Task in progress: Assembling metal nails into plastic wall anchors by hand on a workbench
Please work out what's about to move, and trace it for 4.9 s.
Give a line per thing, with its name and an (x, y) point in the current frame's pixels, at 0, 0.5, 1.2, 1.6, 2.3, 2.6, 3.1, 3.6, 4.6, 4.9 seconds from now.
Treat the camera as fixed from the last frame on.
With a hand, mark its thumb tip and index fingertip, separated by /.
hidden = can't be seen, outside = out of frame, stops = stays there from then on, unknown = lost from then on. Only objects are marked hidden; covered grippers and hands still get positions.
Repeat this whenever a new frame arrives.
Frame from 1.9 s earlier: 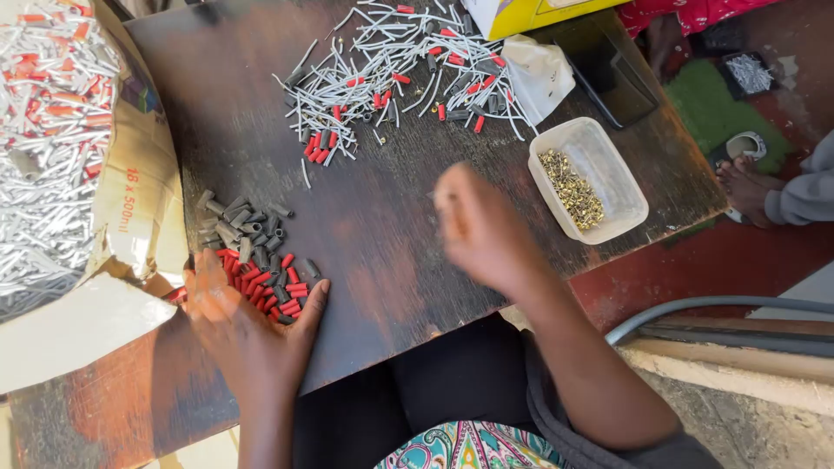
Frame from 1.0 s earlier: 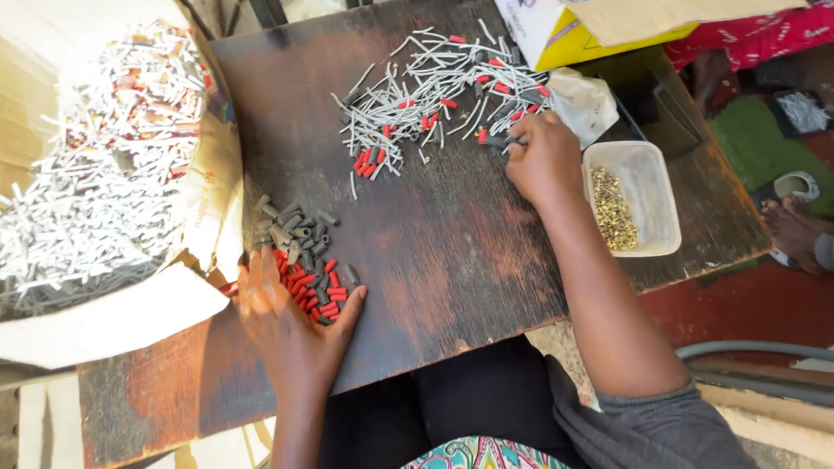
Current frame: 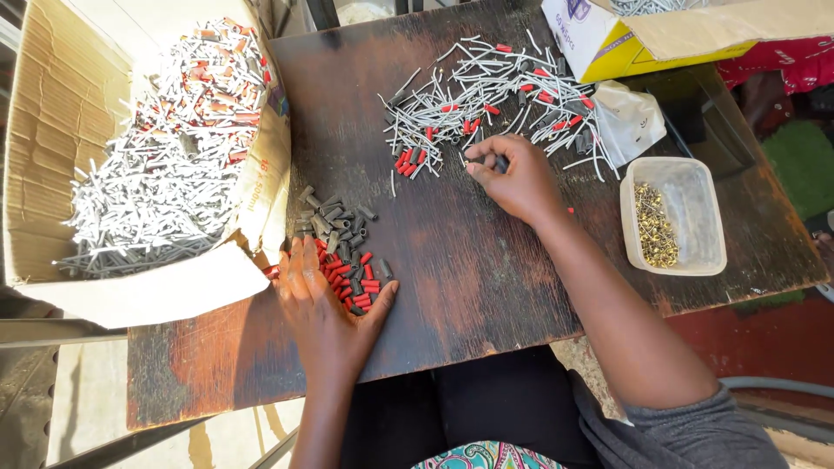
small bunch of grey sleeves: (496, 163) (501, 168) (731, 259) (678, 239) (469, 264) hidden hidden hidden hidden hidden
red plastic sleeve: (571, 210) hidden hidden (530, 299) hidden hidden hidden hidden hidden hidden
small bunch of red and grey sleeves: (409, 160) (409, 160) (409, 160) (409, 160) (409, 160) (409, 160) (411, 160) (415, 170) (372, 200) hidden
left hand: (392, 283)/(307, 240) (390, 283)/(303, 240) (581, 299)/(571, 298) (543, 303)/(520, 305) (387, 282)/(370, 286) (388, 288)/(318, 241) (399, 297)/(317, 238) (398, 295)/(322, 238) (395, 290)/(311, 242) (392, 292)/(313, 243)
right hand: (471, 169)/(468, 159) (479, 166)/(478, 168) (690, 227)/(689, 219) (766, 203)/(671, 187) (500, 222)/(450, 225) (405, 210)/(369, 197) (405, 172)/(398, 147) (410, 184)/(410, 162) (367, 200)/(366, 181) (424, 163)/(413, 156)

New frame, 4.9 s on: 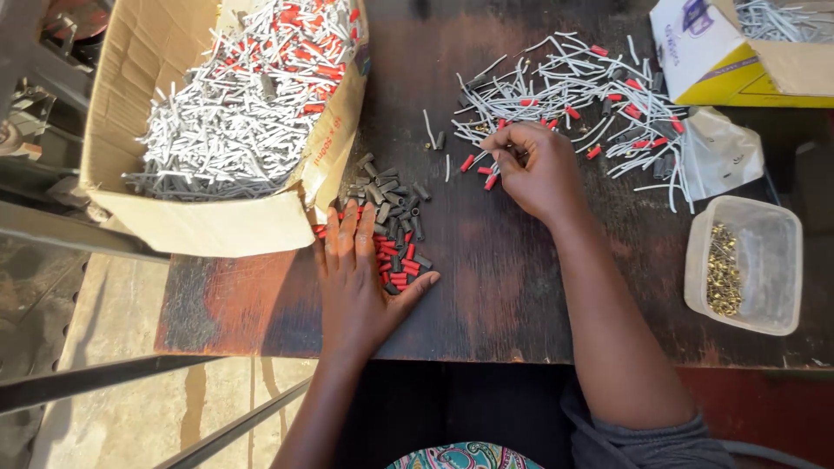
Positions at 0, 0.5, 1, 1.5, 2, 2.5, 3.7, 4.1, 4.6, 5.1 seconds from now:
left hand: (436, 278)/(370, 212) (439, 279)/(373, 212) (436, 278)/(372, 213) (435, 276)/(379, 213) (514, 296)/(509, 253) (510, 277)/(530, 274) (397, 262)/(382, 240) stops
right hand: (494, 155)/(485, 146) (479, 178)/(480, 175) (513, 158)/(509, 167) (499, 184)/(500, 169) (537, 138)/(534, 135) (740, 229)/(738, 233) (532, 161)/(530, 160) (538, 174)/(531, 168) (535, 186)/(526, 172) (521, 185)/(517, 186)

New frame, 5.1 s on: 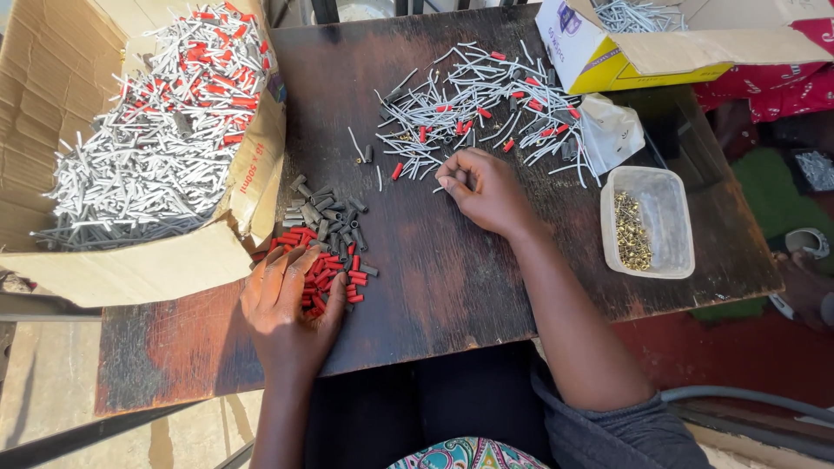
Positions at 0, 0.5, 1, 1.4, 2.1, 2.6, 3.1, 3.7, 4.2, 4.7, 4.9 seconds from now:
left hand: (337, 270)/(315, 251) (338, 274)/(320, 254) (339, 274)/(322, 254) (338, 274)/(320, 255) (338, 273)/(320, 254) (335, 275)/(315, 255) (350, 188)/(348, 169) (353, 159)/(349, 156) (397, 170)/(390, 172) (564, 279)/(551, 282) (586, 275)/(582, 259)
right hand: (446, 181)/(442, 183) (599, 196)/(599, 180) (447, 176)/(448, 173) (452, 180)/(453, 178) (503, 244)/(505, 235) (500, 243)/(507, 241) (616, 245)/(621, 231) (484, 276)/(478, 267) (594, 232)/(532, 228) (551, 274)/(535, 270) (582, 269)/(552, 258)

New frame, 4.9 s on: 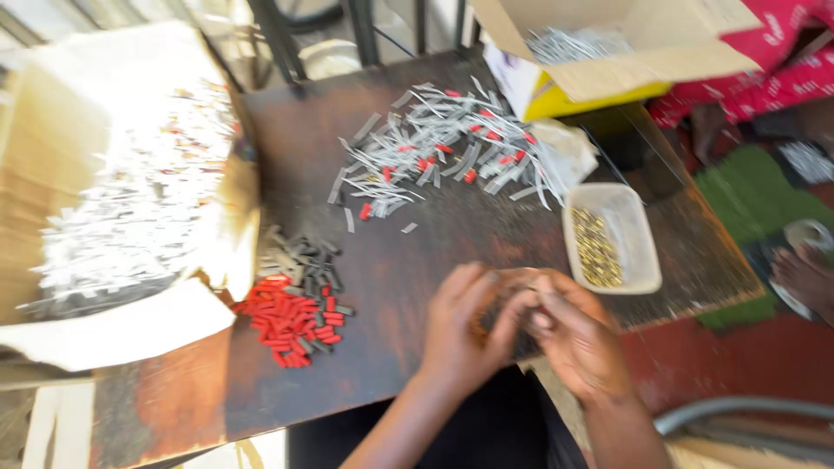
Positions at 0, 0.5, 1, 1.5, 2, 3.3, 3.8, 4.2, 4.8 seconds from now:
grey plastic sleeve: hidden hidden hidden hidden hidden (353, 153) (353, 153) (358, 147) (331, 163)
left hand: (528, 295)/(525, 280) (382, 244)/(389, 229) (336, 206)/(340, 194) (319, 201)/(320, 185) (275, 298)/(265, 276) (359, 301)/(280, 264) (358, 307)/(274, 262) (354, 309)/(275, 269) (330, 311)/(230, 276)
right hand: (539, 287)/(513, 279) (584, 231)/(588, 232) (378, 198)/(364, 186) (356, 202)/(356, 202) (306, 259)/(293, 247) (396, 183)/(390, 173) (324, 245)/(309, 236) (373, 147)/(351, 141) (328, 175)/(322, 167)

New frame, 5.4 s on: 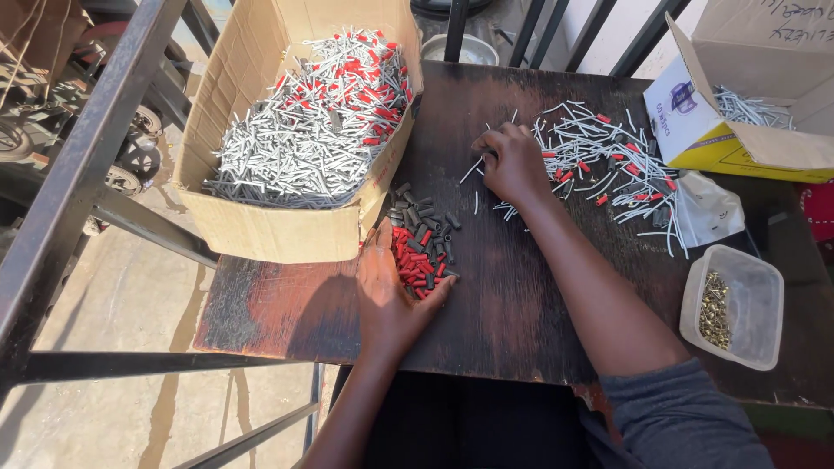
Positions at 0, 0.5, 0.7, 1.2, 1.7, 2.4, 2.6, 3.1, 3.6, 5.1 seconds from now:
red plastic sleeve: (601, 199) (601, 199) (601, 199) (601, 199) (601, 199) (601, 199) (601, 199) (601, 199) (601, 199) (575, 187)
small bunch of grey sleeves: hidden hidden hidden hidden hidden (551, 183) (558, 183) (577, 178) (612, 167) (582, 191)
left hand: (456, 277)/(385, 221) (461, 287)/(403, 221) (462, 284)/(409, 221) (475, 288)/(422, 228) (499, 178)/(513, 146) (515, 182)/(508, 177) (523, 177)/(519, 173) (549, 162)/(542, 159) (501, 141)/(503, 129) (528, 194)/(527, 190)
right hand: (485, 158)/(479, 149) (448, 229)/(441, 219) (558, 198)/(549, 183) (555, 199)/(563, 181) (582, 152)/(575, 133) (534, 187)/(532, 170) (538, 186)/(539, 176) (550, 172)/(547, 166) (592, 164)/(588, 153) (561, 205)/(563, 191)

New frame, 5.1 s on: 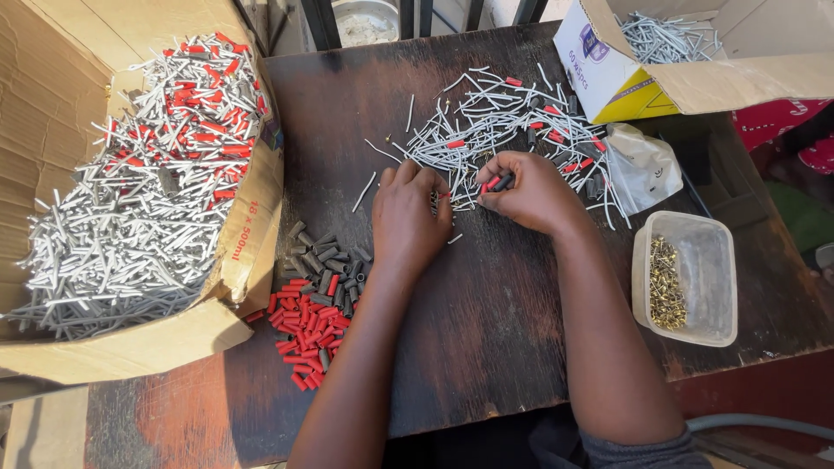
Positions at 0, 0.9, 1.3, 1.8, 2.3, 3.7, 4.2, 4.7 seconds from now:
red plastic sleeve: (491, 184) (506, 185) (490, 186) (448, 174) hidden hidden hidden hidden
handful of red and grey sleeves: hidden hidden hidden (446, 193) (419, 189) (413, 196) stops
red plastic sleeve: hidden hidden hidden hidden hidden (471, 167) (405, 215) (409, 217)
left hand: (443, 201)/(440, 196) (443, 183)/(438, 177) (432, 171)/(433, 166) (433, 178)/(451, 176) (383, 164)/(418, 152) (388, 164)/(414, 161) (376, 162)/(406, 161) (376, 160)/(414, 160)
right hand: (485, 202)/(484, 184) (489, 202)/(485, 189) (485, 198)/(482, 184) (457, 174)/(438, 150) (465, 164)/(459, 155) (479, 162)/(475, 141) (482, 193)/(481, 189) (473, 193)/(471, 184)

